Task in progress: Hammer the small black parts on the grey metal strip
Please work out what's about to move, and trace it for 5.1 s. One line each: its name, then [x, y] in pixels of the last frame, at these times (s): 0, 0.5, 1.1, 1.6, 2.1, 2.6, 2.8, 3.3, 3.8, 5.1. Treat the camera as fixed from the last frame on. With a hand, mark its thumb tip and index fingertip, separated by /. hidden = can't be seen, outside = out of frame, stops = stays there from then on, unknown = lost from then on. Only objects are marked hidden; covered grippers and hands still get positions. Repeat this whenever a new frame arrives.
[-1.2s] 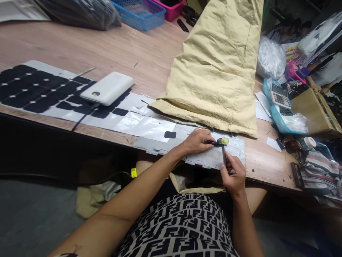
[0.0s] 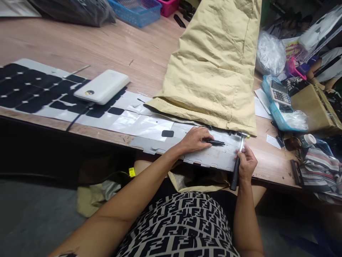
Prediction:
small hammer with yellow tip and black grip: [238, 156] [237, 157] [236, 156] [236, 156] [227, 155] [221, 156] [226, 155] [237, 156] stops
small black oblong part: [214, 142] [209, 170] hidden hidden hidden hidden hidden hidden hidden hidden
small black oblong part: hidden hidden [208, 124] [213, 140] [214, 142] [213, 141] [214, 141] [215, 141] [214, 151] hidden
left hand: [210, 144]/[213, 140] [204, 171]/[209, 170] [216, 126]/[205, 124] [209, 143]/[211, 140] [212, 144]/[215, 141] [212, 143]/[215, 142] [213, 144]/[216, 140] [212, 143]/[214, 140] [212, 153]/[214, 150] [210, 115]/[215, 104]
right hand: [239, 151]/[243, 142] [236, 151]/[241, 142] [236, 152]/[240, 142] [235, 152]/[239, 143] [226, 161]/[227, 149] [222, 164]/[219, 150] [226, 163]/[225, 149] [236, 154]/[239, 143] stops

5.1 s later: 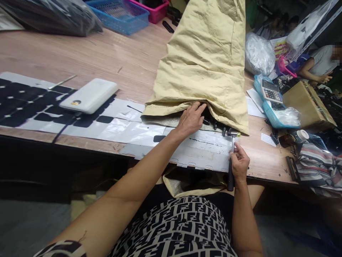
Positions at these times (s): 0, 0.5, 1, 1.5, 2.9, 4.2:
small hammer with yellow tip and black grip: [232, 157] [232, 156] [232, 156] [220, 155] [233, 154] [233, 156]
small black oblong part: hidden [207, 127] [204, 143] [205, 143] [205, 143] hidden
left hand: [202, 117]/[206, 105] [203, 128]/[204, 126] [204, 147]/[204, 142] [205, 146]/[204, 144] [207, 145]/[205, 143] [213, 121]/[217, 116]
right hand: [231, 152]/[234, 142] [230, 152]/[234, 142] [231, 152]/[234, 142] [221, 161]/[221, 148] [231, 150]/[235, 141] [232, 151]/[236, 142]

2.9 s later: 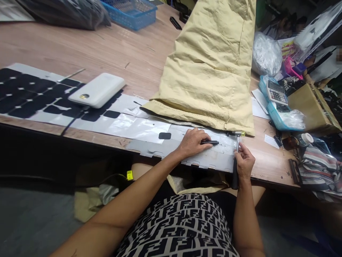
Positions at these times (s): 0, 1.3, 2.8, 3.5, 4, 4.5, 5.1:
small hammer with yellow tip and black grip: [237, 155] [237, 157] [237, 157] [238, 157] [232, 158] [220, 160] [235, 159]
small black oblong part: hidden hidden [213, 127] [213, 147] [214, 145] stops
left hand: [212, 145]/[209, 143] [219, 121]/[222, 116] [214, 131]/[218, 128] [213, 149]/[213, 146] stops
right hand: [236, 151]/[239, 142] [236, 152]/[240, 143] [236, 152]/[239, 143] [237, 152]/[240, 143] [231, 163]/[233, 151] [222, 169]/[218, 154] [235, 158]/[237, 147]

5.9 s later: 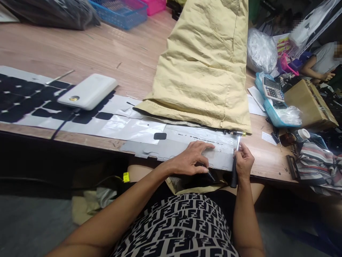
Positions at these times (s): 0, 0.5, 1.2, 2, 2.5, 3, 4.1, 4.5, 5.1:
small hammer with yellow tip and black grip: [236, 156] [236, 155] [236, 156] [221, 156] [214, 158] [219, 156] [233, 157] stops
small black oblong part: hidden hidden [199, 126] [211, 143] [208, 142] [210, 143] hidden hidden hidden
left hand: [208, 172]/[207, 171] [202, 133]/[200, 131] [199, 128]/[200, 127] [206, 146]/[209, 142] [208, 145]/[209, 143] [208, 145]/[209, 142] [205, 179]/[202, 176] [204, 135]/[206, 133] [216, 125]/[213, 121]
right hand: [236, 150]/[239, 141] [236, 150]/[239, 141] [236, 150]/[239, 142] [222, 162]/[221, 149] [217, 165]/[212, 151] [222, 164]/[218, 150] [232, 153]/[235, 143] stops

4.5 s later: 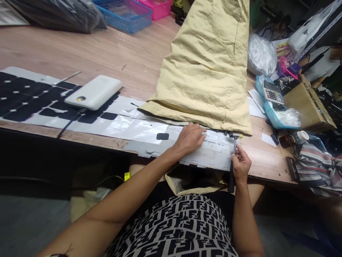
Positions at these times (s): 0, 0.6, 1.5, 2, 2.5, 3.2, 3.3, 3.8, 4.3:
small hammer with yellow tip and black grip: [234, 158] [233, 159] [231, 157] [217, 156] [227, 153] [233, 156] stops
small black oblong part: hidden hidden [211, 143] [208, 141] [210, 141] [210, 155] [210, 169] hidden hidden
left hand: [205, 135]/[207, 134] [217, 126]/[214, 122] [207, 145]/[208, 142] [208, 144]/[209, 142] [208, 143]/[208, 142] [208, 152]/[204, 156] [206, 167]/[204, 168] [207, 139]/[207, 137] [207, 112]/[211, 103]
right hand: [233, 154]/[236, 144] [232, 154]/[235, 144] [229, 157]/[231, 145] [219, 162]/[214, 148] [227, 157]/[227, 144] [233, 151]/[235, 142] stops

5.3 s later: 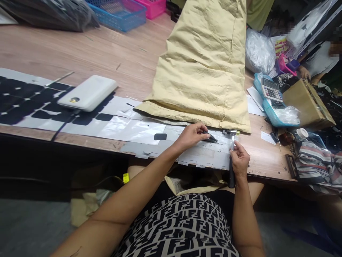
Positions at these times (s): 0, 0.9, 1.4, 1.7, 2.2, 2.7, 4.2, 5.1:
small hammer with yellow tip and black grip: [232, 155] [215, 155] [219, 153] [235, 153] [235, 153] [232, 154] stops
small black oblong part: [209, 137] [207, 140] [207, 140] [209, 140] [210, 141] [207, 168] hidden hidden
left hand: [210, 136]/[207, 133] [206, 143]/[208, 142] [206, 143]/[207, 141] [207, 140]/[206, 141] [205, 135]/[198, 143] [203, 166]/[202, 165] [206, 108]/[206, 103] [158, 165]/[154, 173]
right hand: [231, 149]/[233, 140] [216, 162]/[212, 149] [220, 161]/[217, 148] [235, 148]/[236, 138] [236, 146]/[238, 138] [232, 147]/[234, 139] stops

